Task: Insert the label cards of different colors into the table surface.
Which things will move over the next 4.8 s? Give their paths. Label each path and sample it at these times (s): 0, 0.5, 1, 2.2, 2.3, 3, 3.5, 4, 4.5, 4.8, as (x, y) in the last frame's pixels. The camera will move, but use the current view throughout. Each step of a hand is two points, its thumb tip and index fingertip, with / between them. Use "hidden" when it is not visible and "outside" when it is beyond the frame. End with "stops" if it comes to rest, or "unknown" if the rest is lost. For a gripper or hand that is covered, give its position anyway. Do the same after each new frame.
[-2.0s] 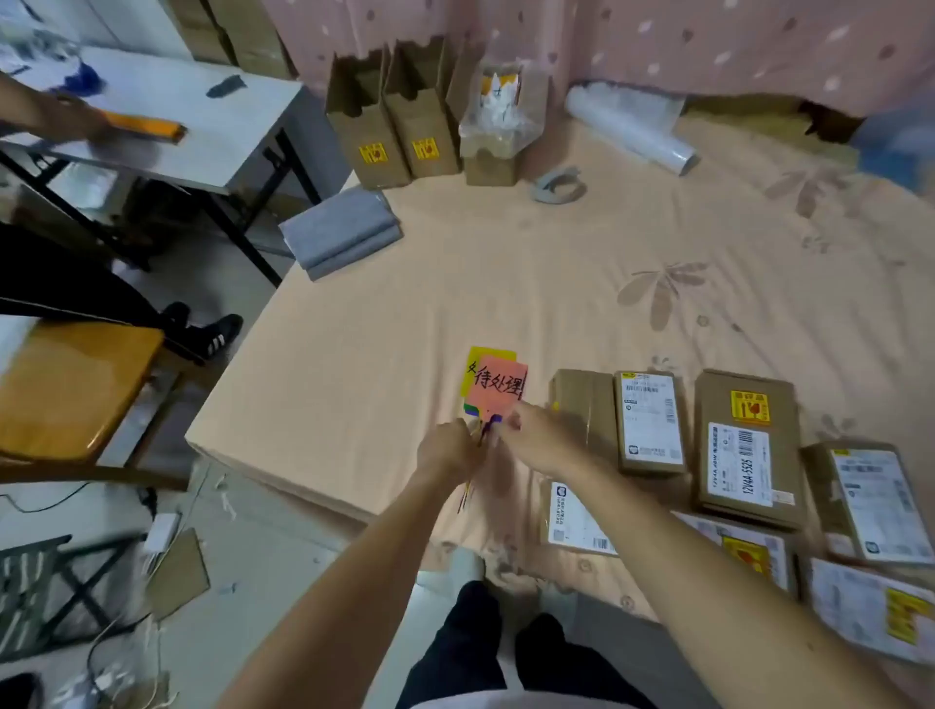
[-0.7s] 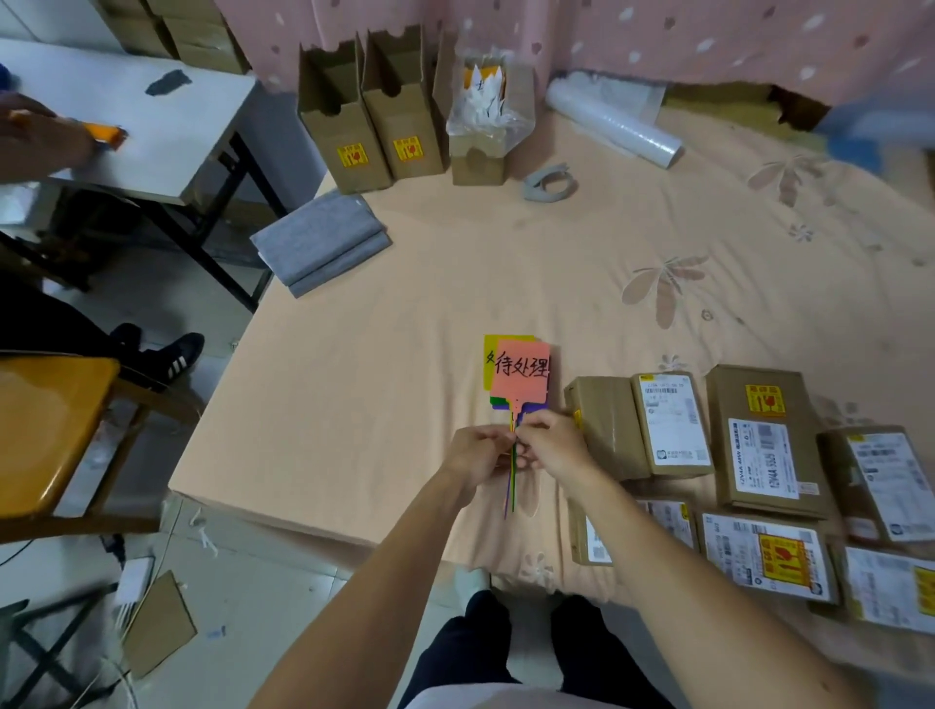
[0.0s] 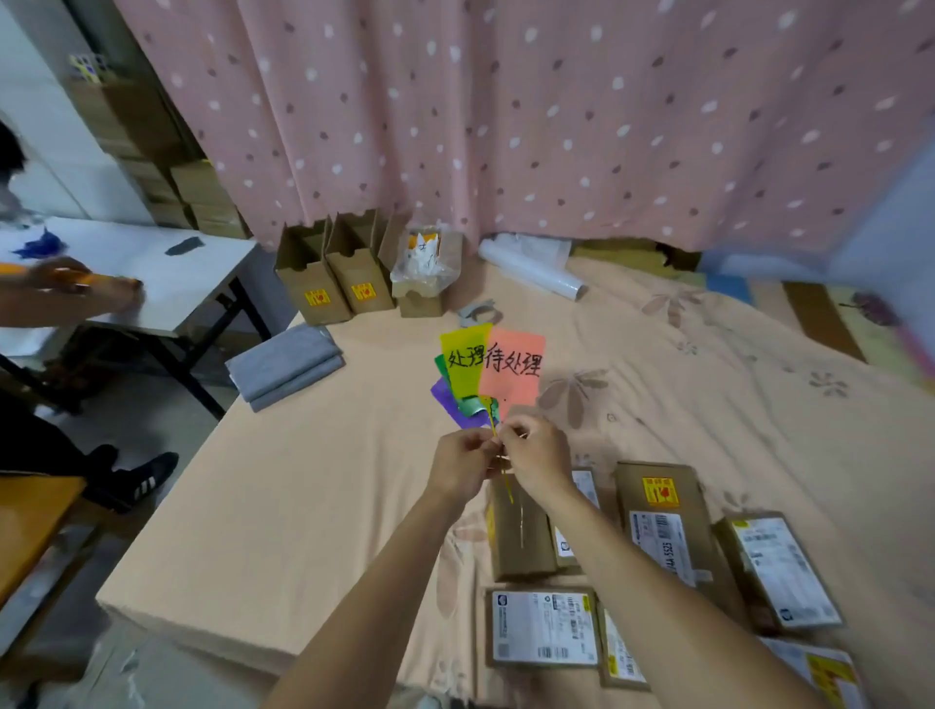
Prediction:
pink label card: (511, 365) (538, 358) (488, 357) (474, 368) (469, 369) (471, 377) stops
yellow label card: (467, 360) (501, 348) (446, 360) (350, 397) (359, 403) (398, 357) (479, 346) (532, 341) (557, 343) (518, 343)
green label card: (453, 377) (486, 368) (445, 387) (361, 412) (366, 417) (403, 378) (474, 373) (536, 367) (510, 355) (500, 354)
purple label card: (453, 403) (484, 390) (471, 410) (379, 407) (387, 415) (425, 375) (449, 362) (500, 358) (532, 347) (543, 368)
left hand: (494, 447)/(505, 452) (521, 434)/(542, 437) (498, 431)/(508, 433) (362, 463)/(377, 458) (356, 464)/(374, 460) (398, 421)/(411, 420) (466, 424)/(476, 415) (520, 414)/(529, 412) (539, 410)/(547, 410) (534, 403)/(545, 402)
right hand: (503, 433)/(496, 441) (533, 418)/(523, 419) (509, 421)/(497, 421) (474, 402)/(466, 405) (469, 401)/(462, 403) (429, 402)/(432, 414) (464, 403)/(470, 420) (520, 396)/(521, 411) (543, 397)/(540, 404) (544, 394)/(541, 398)

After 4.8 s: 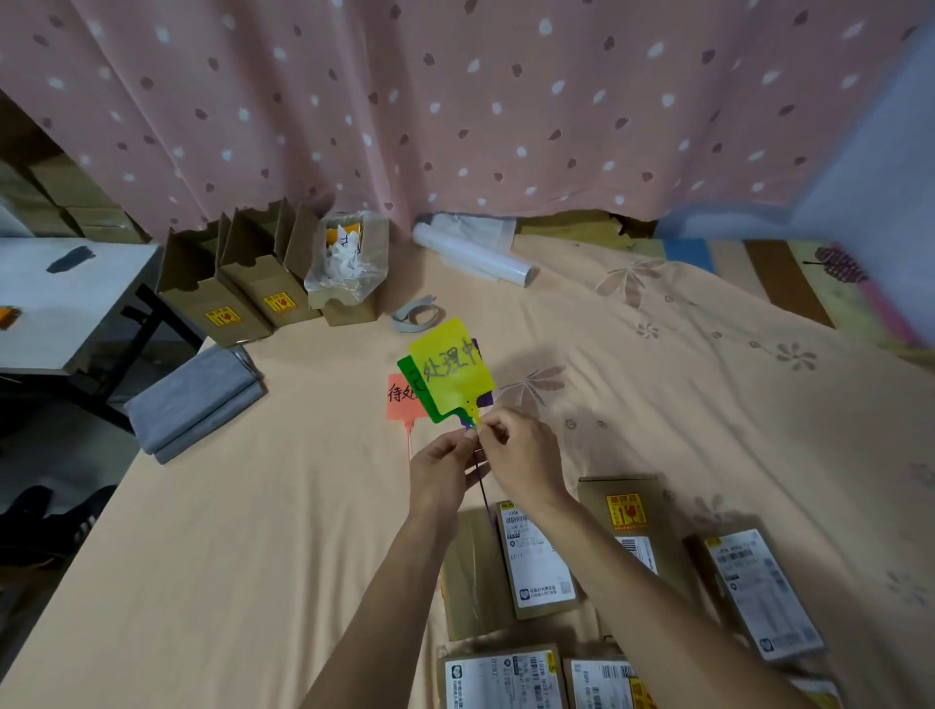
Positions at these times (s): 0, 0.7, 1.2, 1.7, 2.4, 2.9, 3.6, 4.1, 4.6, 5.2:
yellow label card: (450, 365) (526, 361) (536, 382) stops
green label card: (425, 387) (381, 407) (396, 395) (505, 356) (678, 341) (676, 385) stops
purple label card: (481, 396) (379, 438) (391, 428) (474, 370) (561, 367) (583, 405) (705, 388) (841, 382) (811, 393) (821, 401)
left hand: (473, 439)/(485, 438) (397, 458)/(411, 463) (402, 453)/(416, 462) (491, 431)/(499, 448) (593, 428)/(597, 430) (609, 465)/(617, 466) (738, 478)/(739, 477) (885, 458)/(878, 462) (842, 441)/(833, 439) (802, 458)/(801, 466)
right hand: (484, 428)/(481, 432) (531, 411)/(526, 400) (528, 414)/(527, 426) (502, 462)/(491, 475) (690, 416)/(681, 421) (702, 451)/(691, 459) (782, 526)/(765, 534) (879, 531)/(869, 537) (868, 475)/(852, 471) (890, 499)/(879, 501)

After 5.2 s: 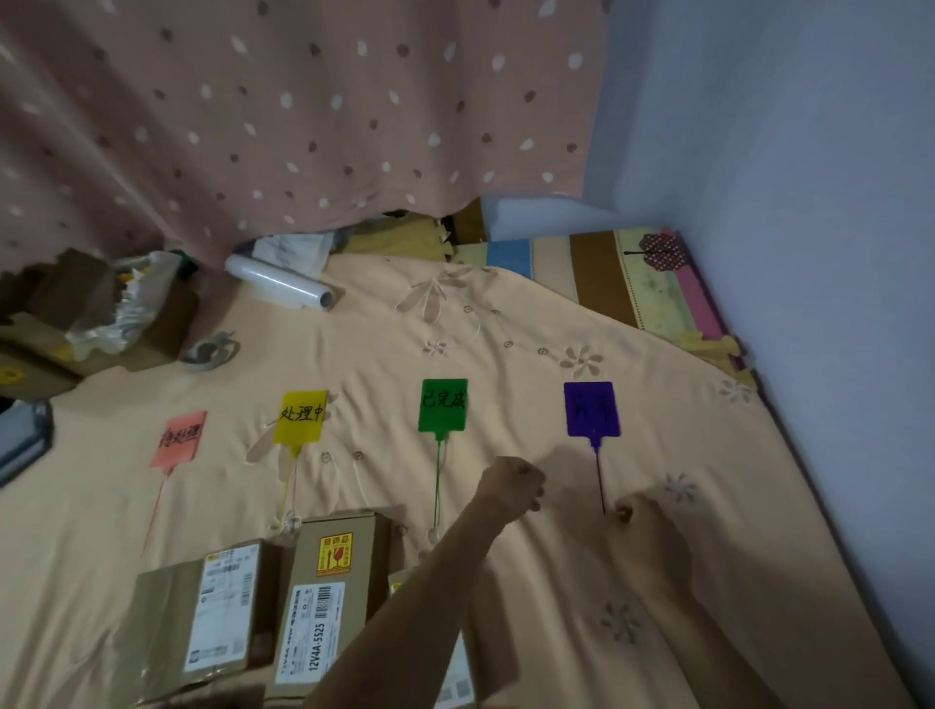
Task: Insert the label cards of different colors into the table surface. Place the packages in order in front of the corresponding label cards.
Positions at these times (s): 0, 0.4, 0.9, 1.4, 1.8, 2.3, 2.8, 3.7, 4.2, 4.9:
left hand: (530, 480)/(539, 486) (376, 533)/(387, 542) outside outside outside outside outside outside outside outside
right hand: (617, 519)/(610, 521) (484, 562)/(489, 555) outside outside outside outside outside outside outside outside

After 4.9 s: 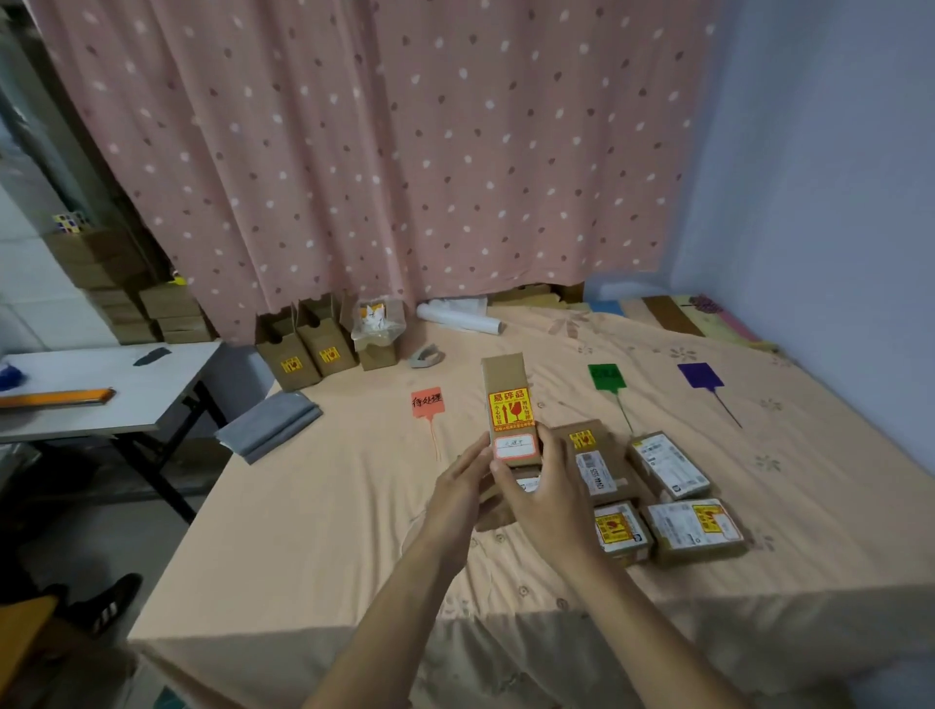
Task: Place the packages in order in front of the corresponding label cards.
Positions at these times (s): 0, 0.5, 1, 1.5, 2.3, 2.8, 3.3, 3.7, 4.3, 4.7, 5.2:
small cardboard box with white shipping label: (510, 409) (533, 381) (558, 356) (549, 357) stops
small cardboard box with fragile sticker and handwriting: (617, 531) (617, 531) (617, 531) (617, 531) (617, 531) (617, 531) (608, 534) (601, 533) (588, 423) (593, 429) (602, 420)
left hand: (495, 453)/(510, 433) (521, 404)/(533, 398) (552, 372)/(567, 360) (551, 370)/(549, 367) (499, 410)/(502, 410) (534, 518)/(538, 522) (580, 572)/(589, 567) (568, 553)/(557, 548) (538, 435)/(525, 438) (546, 425)/(532, 430) (611, 437)/(560, 417)
right hand: (497, 460)/(531, 421) (528, 410)/(549, 389) (555, 375)/(563, 368) (548, 378)/(558, 368) (550, 403)/(567, 398) (617, 514)/(620, 496) (643, 541)/(633, 524) (645, 536)/(629, 533) (637, 432)/(641, 413) (642, 437)/(643, 432) (636, 459)/(619, 445)

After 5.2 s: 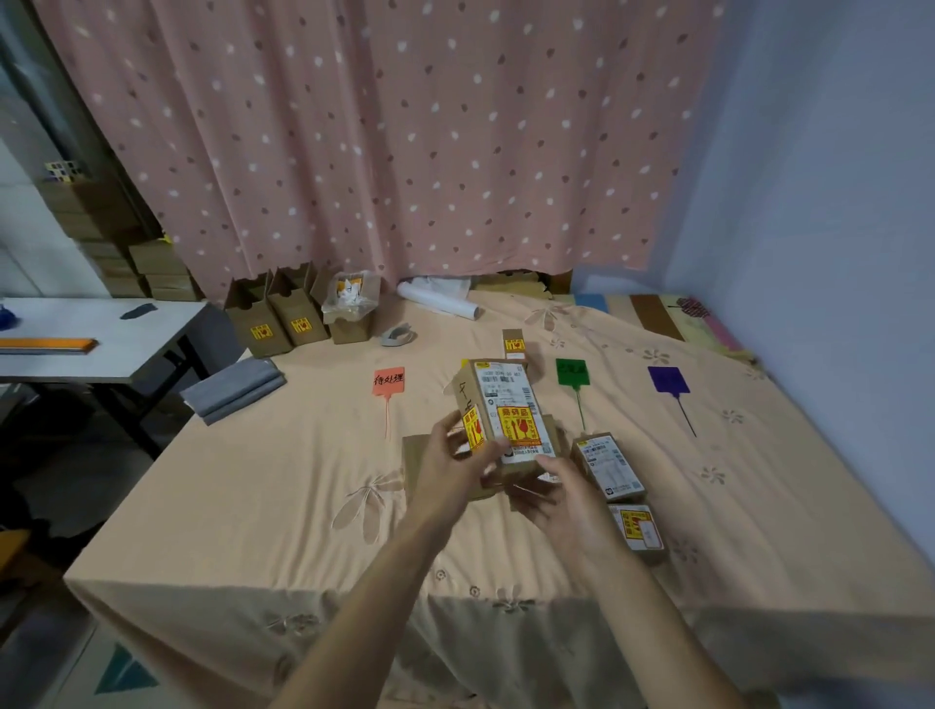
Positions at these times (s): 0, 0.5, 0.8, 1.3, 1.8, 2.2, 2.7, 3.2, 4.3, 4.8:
small cardboard box with fragile sticker and handwriting: (504, 417) (520, 411) (518, 416) (432, 421) (473, 423) (584, 369) (631, 346) (617, 355) stops
left hand: (503, 434)/(467, 409) (552, 475)/(503, 412) (548, 484)/(502, 419) (453, 476)/(410, 424) (495, 467)/(460, 422) (596, 392)/(578, 370) (644, 373)/(629, 347) (628, 380)/(621, 363) (563, 469)/(561, 458) (567, 543)/(568, 536)
right hand: (532, 459)/(523, 444) (552, 451)/(521, 442) (550, 452)/(517, 444) (462, 471)/(434, 460) (498, 471)/(475, 459) (596, 387)/(596, 378) (633, 357)/(633, 350) (621, 364)/(622, 366) (615, 457)/(624, 455) (662, 534)/(653, 524)

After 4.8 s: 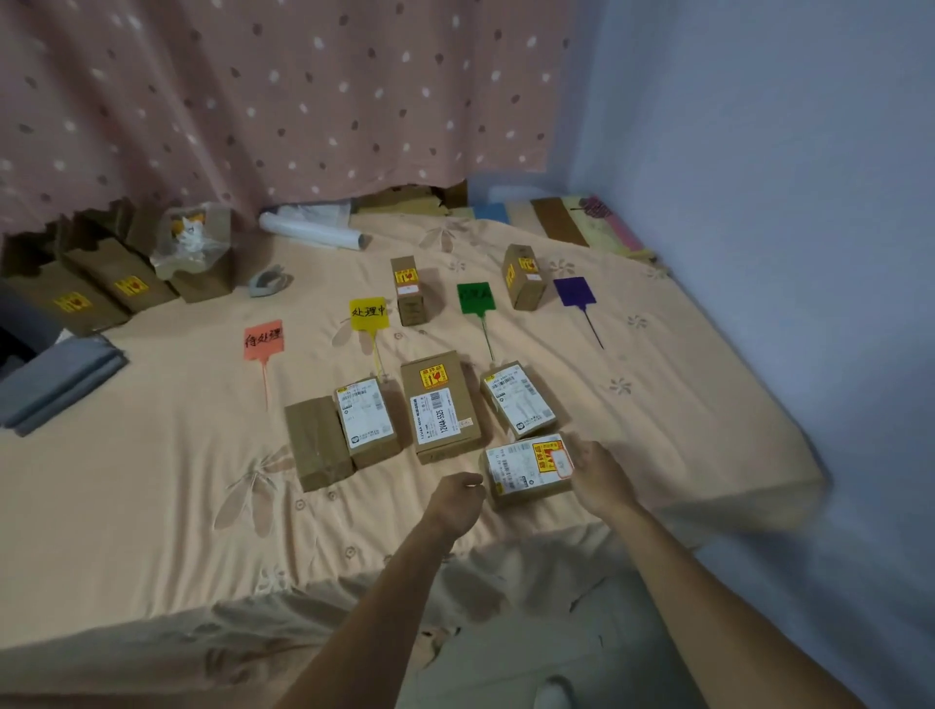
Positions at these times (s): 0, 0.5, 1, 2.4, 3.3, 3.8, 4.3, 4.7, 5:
small cardboard box with fragile sticker on shipping label: (527, 466) (529, 454) (495, 375) (454, 366) (607, 322) (639, 294) (627, 270) (616, 276) (616, 276)
left hand: (478, 495)/(480, 484) (508, 492)/(511, 476) (450, 398)/(452, 375) (423, 404)/(413, 366) (581, 365)/(594, 336) (637, 313)/(636, 306) (628, 284)/(623, 279) (606, 296)/(597, 290) (570, 301)/(561, 294)
right hand: (572, 465)/(564, 454) (576, 457)/(574, 459) (542, 378)/(548, 385) (472, 420)/(464, 396) (620, 344)/(622, 341) (655, 303)/(654, 307) (640, 275)/(637, 279) unknown

